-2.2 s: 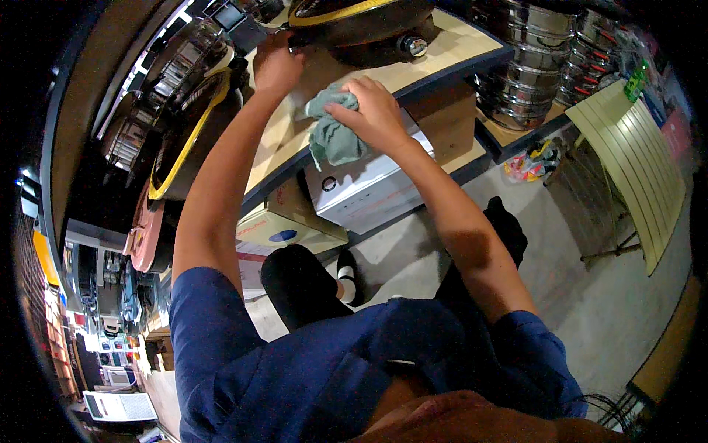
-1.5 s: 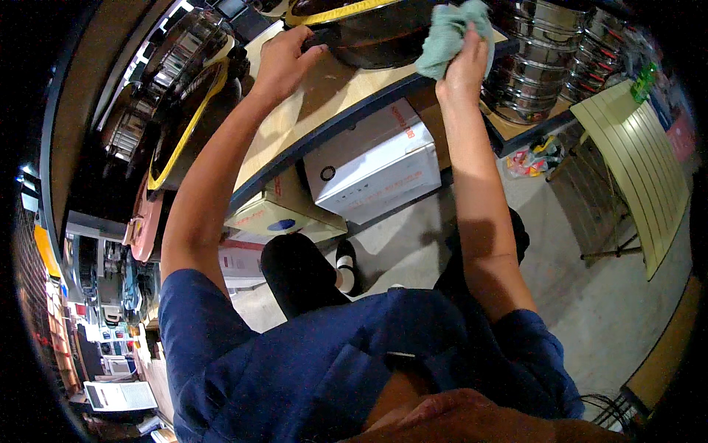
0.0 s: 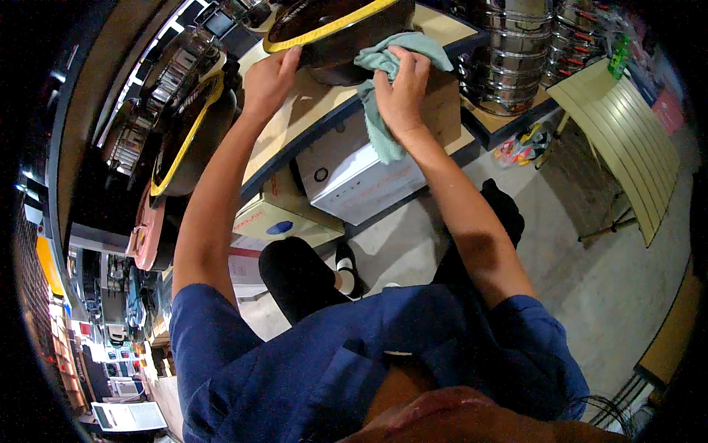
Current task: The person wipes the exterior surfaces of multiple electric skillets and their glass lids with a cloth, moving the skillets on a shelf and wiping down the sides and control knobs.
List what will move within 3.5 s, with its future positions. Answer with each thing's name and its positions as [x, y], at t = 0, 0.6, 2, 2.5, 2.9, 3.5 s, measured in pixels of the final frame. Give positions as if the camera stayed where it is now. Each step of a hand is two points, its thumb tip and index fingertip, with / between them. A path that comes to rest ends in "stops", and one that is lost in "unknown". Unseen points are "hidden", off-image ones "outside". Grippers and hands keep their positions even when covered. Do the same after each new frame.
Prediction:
light green cleaning cloth: [387, 72] [432, 63] [411, 72] [430, 70] [381, 73] [438, 62]
black electric skillet with yellow-rimmed glass lid: [341, 33] [347, 29] [332, 41] [337, 40] [322, 43] [340, 43]
left hand: [296, 49]/[291, 64] [280, 54]/[279, 69] [267, 65]/[269, 76] [269, 64]/[270, 74] [261, 69]/[262, 78] [273, 63]/[273, 72]
right hand: [376, 74]/[382, 49] outside [404, 20]/[419, 10] [430, 23]/[446, 12] [381, 44]/[390, 28] [430, 7]/outside

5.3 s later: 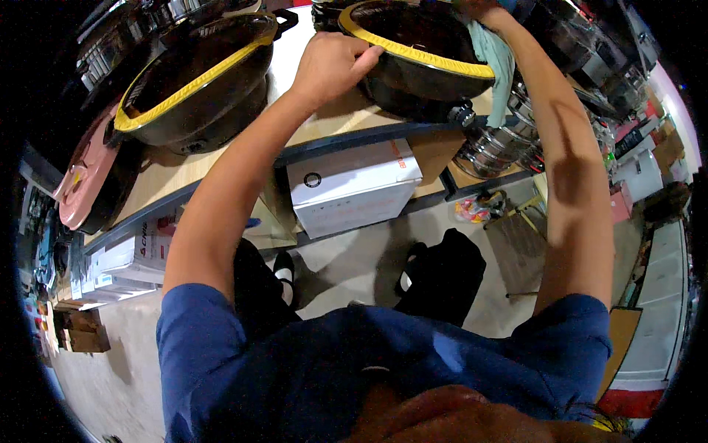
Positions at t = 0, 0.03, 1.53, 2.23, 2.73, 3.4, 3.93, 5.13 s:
light green cleaning cloth: [494, 64] [492, 61] [495, 75] [463, 35] [389, 36] [438, 44] [542, 93] [390, 225]
black electric skillet with yellow-rimmed glass lid: [418, 60] [416, 59] [416, 62] [419, 64] [410, 71] [409, 74] [408, 56] [424, 61]
left hand: [381, 51]/[360, 58] [377, 52]/[357, 59] [370, 51]/[351, 59] [374, 50]/[356, 60] [374, 50]/[354, 59] [377, 66]/[352, 61] [348, 53]/[329, 42] [463, 41]/[448, 36]
right hand: [462, 14]/[462, 9] [453, 10]/[450, 5] [488, 46]/[486, 39] [457, 27]/[464, 26] [405, 32]/[405, 22] [363, 22]/[366, 17] [524, 69]/[513, 59] [373, 191]/[372, 197]

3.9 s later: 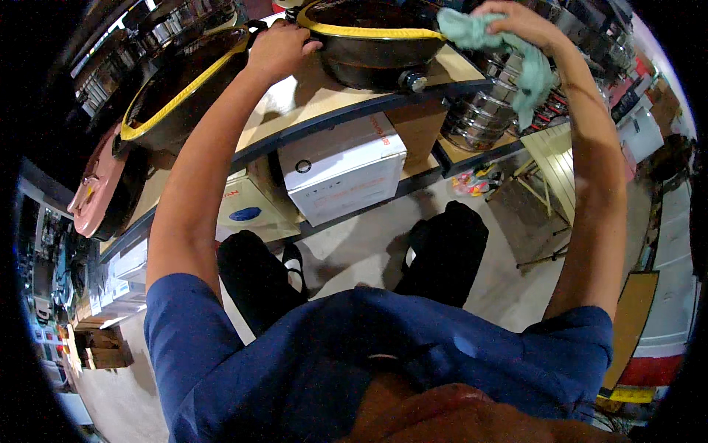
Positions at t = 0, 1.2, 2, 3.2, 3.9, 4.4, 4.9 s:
light green cleaning cloth: [507, 50] [381, 196] [379, 194] [405, 152] [396, 156] [444, 84] [473, 68]
black electric skillet with yellow-rimmed glass lid: [374, 39] [387, 40] [375, 41] [363, 45] [361, 39] stops
left hand: [319, 45]/[302, 39] [419, 15]/[406, 14] [436, 33]/[432, 16] [348, 33]/[385, 12] [399, 34]/[407, 11] [375, 20]/[365, 6] [389, 15]/[374, 8]
right hand: [483, 30]/[473, 24] [360, 165]/[362, 173] [361, 159]/[362, 166] [437, 115]/[409, 113] [421, 119]/[395, 121] [442, 70]/[459, 57] [434, 14]/[448, 24]

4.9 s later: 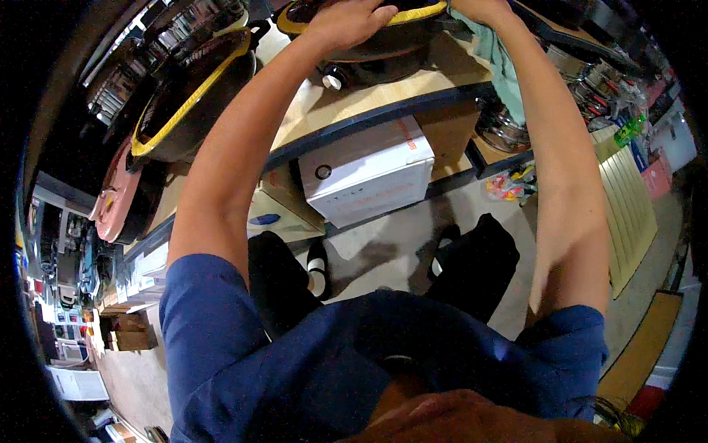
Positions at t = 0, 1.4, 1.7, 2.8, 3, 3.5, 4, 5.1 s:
light green cleaning cloth: [499, 64] [474, 36] [475, 52] [420, 58] [390, 70] [407, 64] [416, 70] [476, 53]
black electric skillet with yellow-rimmed glass lid: [367, 33] [366, 39] [373, 43] [367, 45] [368, 38] [344, 60] [330, 70] [369, 54]
left hand: [396, 9]/[381, 1] [388, 8]/[379, 3] [392, 8]/[383, 4] [385, 8]/outside [386, 9]/[373, 1] [360, 14]/[348, 8] [343, 24]/[332, 16] [385, 8]/outside
right hand: [451, 3]/[467, 14] outside outside [414, 58]/[431, 44] [357, 93]/[361, 68] [411, 61]/[419, 58] [397, 68]/[400, 69] [463, 58]/[474, 56]

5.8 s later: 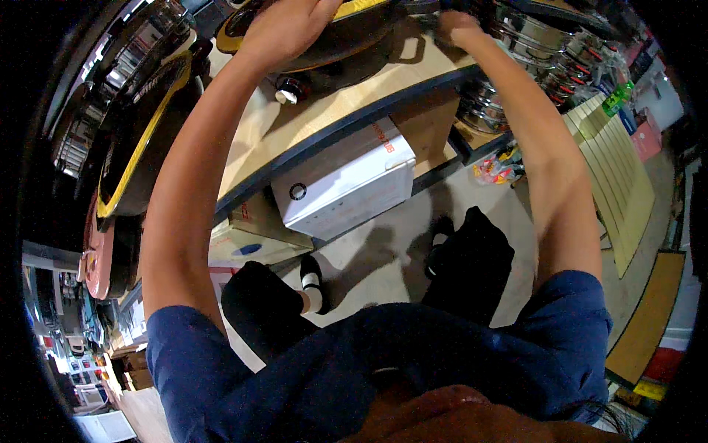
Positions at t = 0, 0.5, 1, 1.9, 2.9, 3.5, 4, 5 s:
light green cleaning cloth: [445, 31] [451, 30] [457, 30] [367, 121] [322, 113] [331, 83] [333, 84] [308, 125]
black electric skillet with yellow-rimmed glass lid: [326, 40] [325, 49] [323, 57] [338, 46] [340, 35] [333, 24] [330, 29] [311, 41]
left hand: outside [334, 0]/outside outside [305, 90]/[279, 81] [304, 92]/[284, 78] [309, 87]/[289, 80] [309, 91]/[289, 78] [272, 92]/[280, 87]
right hand: [444, 32]/[450, 29] [417, 24]/[423, 23] [463, 34]/[472, 31] [351, 107]/[358, 84] [317, 94]/[303, 64] [323, 86]/[314, 57] [332, 81]/[330, 66] [303, 133]/[311, 102]

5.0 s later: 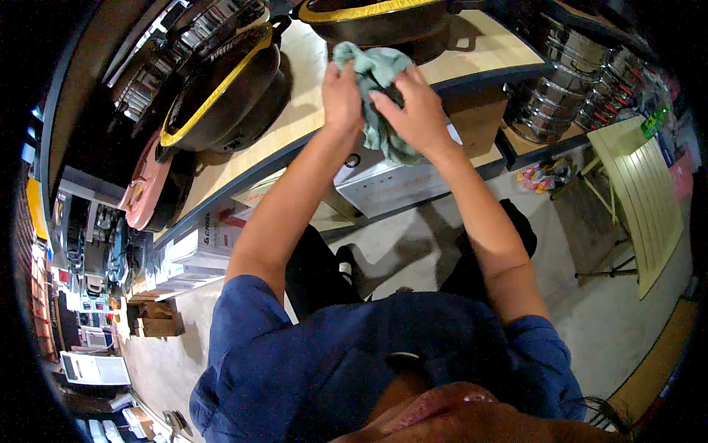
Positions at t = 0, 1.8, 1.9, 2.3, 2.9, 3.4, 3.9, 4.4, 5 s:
left hand: [351, 61]/[357, 60] [348, 36]/[336, 39] [352, 34]/[337, 35] [357, 32]/[340, 34] [351, 35]/[336, 38] stops
right hand: [373, 98]/[383, 75] [423, 68]/[437, 46] [424, 69]/[438, 46] [426, 70]/[439, 49] [422, 71]/[434, 50] [422, 71]/[433, 50] [421, 73]/[432, 51] [420, 74]/[431, 53] [418, 79]/[431, 55]

